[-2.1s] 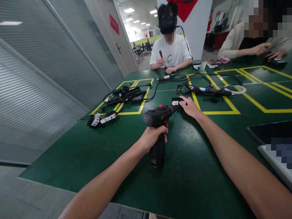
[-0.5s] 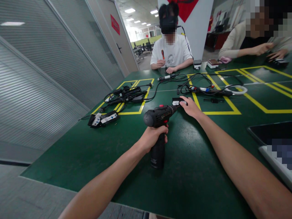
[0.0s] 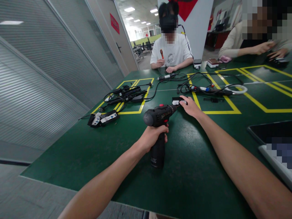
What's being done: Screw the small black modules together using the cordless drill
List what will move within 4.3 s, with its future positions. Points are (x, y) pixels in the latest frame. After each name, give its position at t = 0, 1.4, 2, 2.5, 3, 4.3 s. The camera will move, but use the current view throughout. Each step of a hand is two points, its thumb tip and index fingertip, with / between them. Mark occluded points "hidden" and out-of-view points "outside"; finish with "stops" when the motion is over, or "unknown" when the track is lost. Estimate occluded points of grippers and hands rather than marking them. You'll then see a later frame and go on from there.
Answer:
black cordless drill: (158, 126) (170, 146) (177, 162) stops
left hand: (169, 129)/(170, 127) (171, 148)/(173, 134) (172, 176)/(184, 148) (179, 110)/(179, 97) (179, 108)/(180, 101) (176, 104)/(175, 102)

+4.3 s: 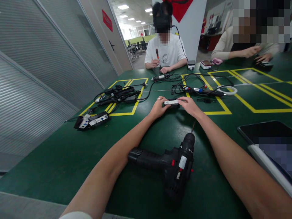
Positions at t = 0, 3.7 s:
small black module with white labels: (171, 103) (78, 153)
left hand: (169, 105)/(169, 103) (87, 145)/(75, 135)
right hand: (177, 103)/(176, 102) (183, 106)/(178, 100)

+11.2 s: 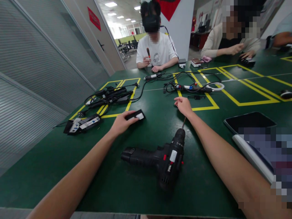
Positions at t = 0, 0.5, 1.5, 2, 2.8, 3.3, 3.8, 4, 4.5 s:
black cordless drill: (162, 158) (162, 158) (162, 158) (162, 158) (162, 158) (162, 158) (162, 159) (162, 159) (127, 129)
small black module with white labels: (136, 117) (159, 108) (156, 110) (156, 110) (158, 108) stops
left hand: (138, 119)/(136, 112) (160, 111)/(160, 103) (160, 109)/(161, 107) (160, 109)/(161, 107) (159, 110)/(160, 103) (159, 110)/(156, 99) (155, 173)/(168, 147) (157, 169)/(167, 151) (144, 137)/(144, 123)
right hand: (179, 103)/(174, 100) (179, 103)/(173, 100) (159, 114)/(157, 106) (161, 112)/(158, 106) (160, 111)/(159, 106) (162, 110)/(160, 106) (185, 97)/(183, 97) (184, 98)/(182, 98) (165, 102)/(167, 97)

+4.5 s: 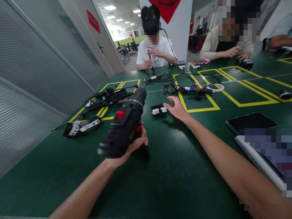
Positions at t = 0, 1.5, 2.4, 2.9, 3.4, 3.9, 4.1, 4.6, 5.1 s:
black cordless drill: (129, 131) (149, 128) (198, 123) (198, 128) (196, 129) (195, 128) (194, 129) (193, 129) (190, 130)
small black module with white labels: (159, 110) (159, 110) (164, 105) stops
left hand: (147, 139)/(146, 125) (161, 133)/(160, 122) (166, 108)/(165, 100) (166, 106)/(167, 103) stops
right hand: (166, 104)/(168, 98) (176, 104)/(173, 90) (189, 116)/(183, 118) (185, 122)/(183, 122) (183, 125)/(181, 126) (182, 125)/(180, 125) (180, 126)/(179, 126) (178, 126)/(177, 128) (174, 134)/(175, 131)

